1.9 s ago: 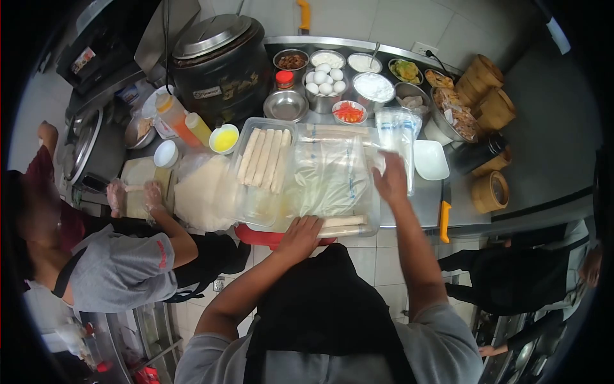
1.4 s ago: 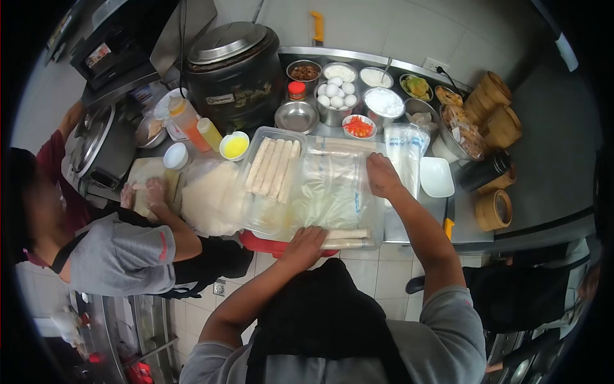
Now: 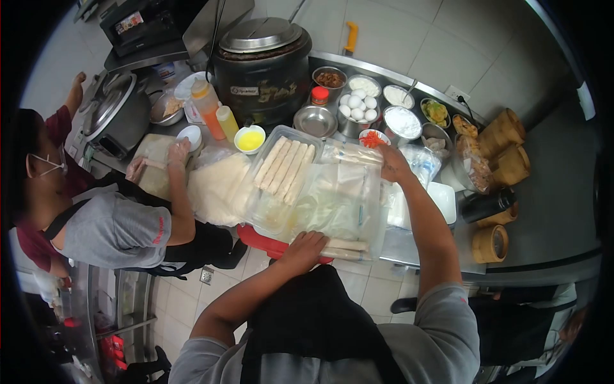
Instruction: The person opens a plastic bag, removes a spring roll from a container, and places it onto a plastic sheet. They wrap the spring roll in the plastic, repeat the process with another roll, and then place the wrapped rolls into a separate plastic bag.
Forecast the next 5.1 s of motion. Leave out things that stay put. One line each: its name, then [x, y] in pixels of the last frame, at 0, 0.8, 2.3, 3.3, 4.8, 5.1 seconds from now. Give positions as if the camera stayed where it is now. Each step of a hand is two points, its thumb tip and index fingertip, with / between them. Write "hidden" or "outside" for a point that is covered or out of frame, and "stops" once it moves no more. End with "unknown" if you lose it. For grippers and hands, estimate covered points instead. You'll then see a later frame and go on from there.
clear plastic sheet with blue print: [334, 204] [343, 214] [341, 212] [345, 211] stops
pair of pale spring rolls: [340, 249] [335, 251] [339, 242] [334, 235] [350, 239] [351, 239]
left hand: [319, 250]/[327, 237] [313, 255]/[323, 236] [317, 243]/[322, 233] [336, 217]/[348, 208] [347, 241]/[347, 217] [347, 242]/[346, 217]
right hand: [372, 167]/[374, 147] [356, 263]/[352, 242] [358, 248]/[362, 239] [333, 239]/[339, 222] [371, 229]/[378, 235] [372, 226]/[377, 231]

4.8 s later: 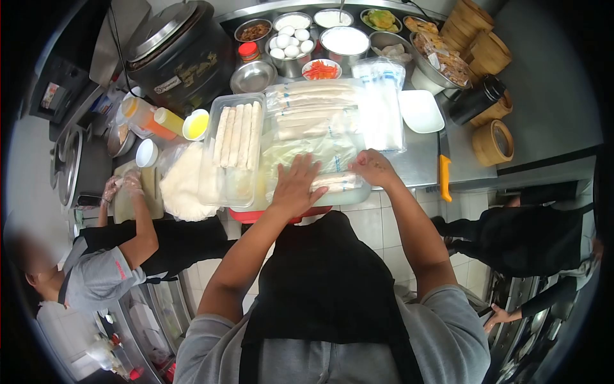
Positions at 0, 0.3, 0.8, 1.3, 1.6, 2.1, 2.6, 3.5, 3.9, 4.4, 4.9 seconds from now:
pair of pale spring rolls: [328, 182] [329, 182] [326, 184] [315, 187] stops
left hand: [325, 186]/[317, 160] [326, 187]/[316, 160] [321, 182]/[312, 158] [307, 158]/[313, 144] [305, 155]/[316, 142] [305, 155]/[314, 143] [307, 154]/[314, 145] [306, 158]/[309, 142] [312, 199]/[309, 182] [244, 172]/[239, 165] [243, 172]/[234, 170]
right hand: [349, 164]/[360, 167] [348, 160]/[357, 163] [359, 147]/[366, 144] [309, 197]/[310, 174] [311, 201]/[310, 179] [297, 202]/[295, 183] [299, 204]/[297, 185] [316, 201]/[315, 183] [307, 192]/[305, 170] [249, 113]/[247, 103] [245, 107]/[247, 101]

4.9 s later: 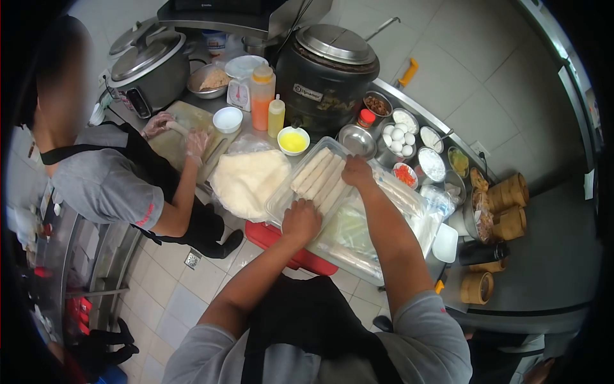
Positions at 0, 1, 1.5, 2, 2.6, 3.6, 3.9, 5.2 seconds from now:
pale spring roll: [329, 181] [329, 182] [335, 178] [336, 181] [370, 210] [361, 250] [363, 251] [364, 256]
left hand: [319, 212]/[310, 204] [327, 204]/[315, 198] [337, 191]/[322, 184] [347, 171]/[342, 163] [359, 197]/[358, 192] [346, 234]/[346, 234] [349, 237]/[351, 232] [364, 251]/[375, 233]
right hand: [346, 163]/[348, 159] [342, 161]/[346, 155] [378, 199]/[383, 191] [357, 205]/[369, 183] [383, 224]/[387, 210] [387, 258]/[386, 251] [387, 261]/[387, 253] [362, 274]/[370, 251]

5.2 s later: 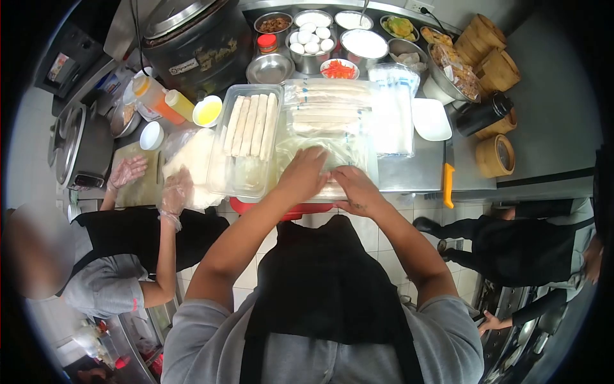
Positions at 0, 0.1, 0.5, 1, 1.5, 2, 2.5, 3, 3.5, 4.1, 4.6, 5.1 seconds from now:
pair of pale spring rolls: [330, 192] [329, 192] [330, 195] [332, 194] [333, 173] [336, 173] [337, 173] [339, 170] [338, 170] [334, 170] [323, 170] [324, 177]
pale spring roll: [330, 180] [329, 181] [330, 184] [333, 182] [333, 168] [337, 166] [339, 166] [340, 163] [340, 163] [335, 164] [323, 162] hidden
left hand: [324, 175]/[326, 149] [322, 195]/[325, 168] [313, 203]/[320, 176] [311, 201]/[315, 178] [308, 176]/[306, 168] [310, 173]/[313, 159] [310, 175]/[314, 162] [309, 170]/[313, 160] [310, 171]/[314, 160] [310, 170]/[314, 160] [313, 150]/[316, 144] [314, 153]/[317, 142]
right hand: [338, 200]/[330, 172] [344, 201]/[336, 172] [350, 204]/[339, 177] [356, 201]/[349, 175] [350, 170]/[356, 162] [359, 148]/[371, 148] [358, 152]/[369, 150] [382, 141]/[389, 146] [376, 169]/[380, 170] [366, 170]/[373, 152] [321, 181]/[323, 149] [315, 189]/[320, 167]

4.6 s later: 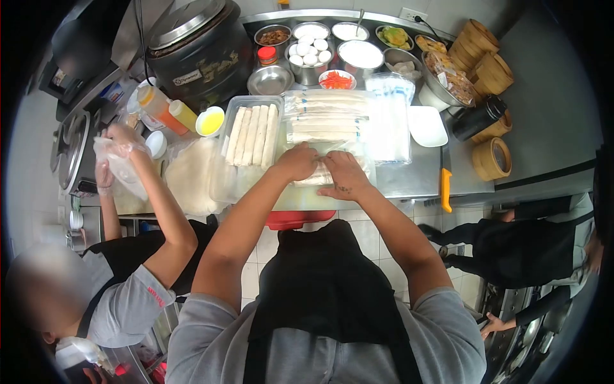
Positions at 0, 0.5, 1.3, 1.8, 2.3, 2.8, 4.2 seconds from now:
clear plastic sheet with blue print: [324, 165] [325, 170] [329, 171] [328, 175] [329, 172] [329, 172] [329, 178]
pair of pale spring rolls: [322, 178] [324, 185] [328, 184] [327, 187] [326, 185] [326, 186] [338, 189]
pale spring roll: [322, 170] hidden hidden hidden hidden hidden [338, 182]
left hand: [313, 159]/[315, 153] [313, 161]/[316, 152] [336, 160]/[341, 152] [338, 159]/[342, 148] [337, 159]/[341, 148] [338, 158]/[341, 146] [323, 201]/[328, 177]
right hand: [321, 188]/[322, 157] [315, 196]/[320, 175] [325, 197]/[327, 169] [326, 200]/[325, 172] [316, 197]/[313, 168] [320, 199]/[314, 171] [364, 164]/[367, 166]

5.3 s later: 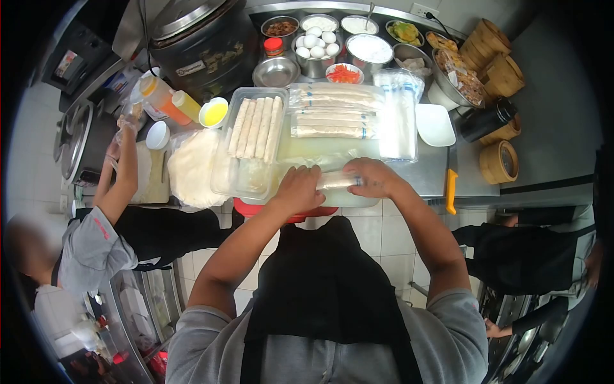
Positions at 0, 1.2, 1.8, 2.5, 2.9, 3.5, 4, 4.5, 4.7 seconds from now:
clear plastic sheet with blue print: [330, 178] [332, 158] [333, 161] [346, 182] [358, 211] [352, 167] [336, 140] [337, 123] [336, 123]
pair of pale spring rolls: [332, 182] [332, 161] [333, 163] [348, 185] [357, 213] [351, 169] [336, 143] [337, 125] [336, 125]
pale spring roll: [332, 178] [332, 154] [332, 157] [346, 178] [357, 207] [352, 163] [336, 137] [337, 120] [336, 120]
left hand: [318, 191]/[315, 175] [314, 157]/[311, 146] [315, 173]/[310, 144] [331, 199]/[335, 173] [343, 230]/[347, 202] [293, 159]/[291, 151] [311, 136]/[307, 130] [316, 113]/[305, 113] [311, 114]/[294, 111]
right hand: [352, 186]/[348, 168] [348, 155]/[355, 144] [355, 169]/[352, 145] [359, 197]/[350, 202] [360, 204]/[347, 204] [373, 157]/[360, 149] [369, 128]/[356, 123] [369, 112]/[371, 117] [363, 114]/[375, 118]

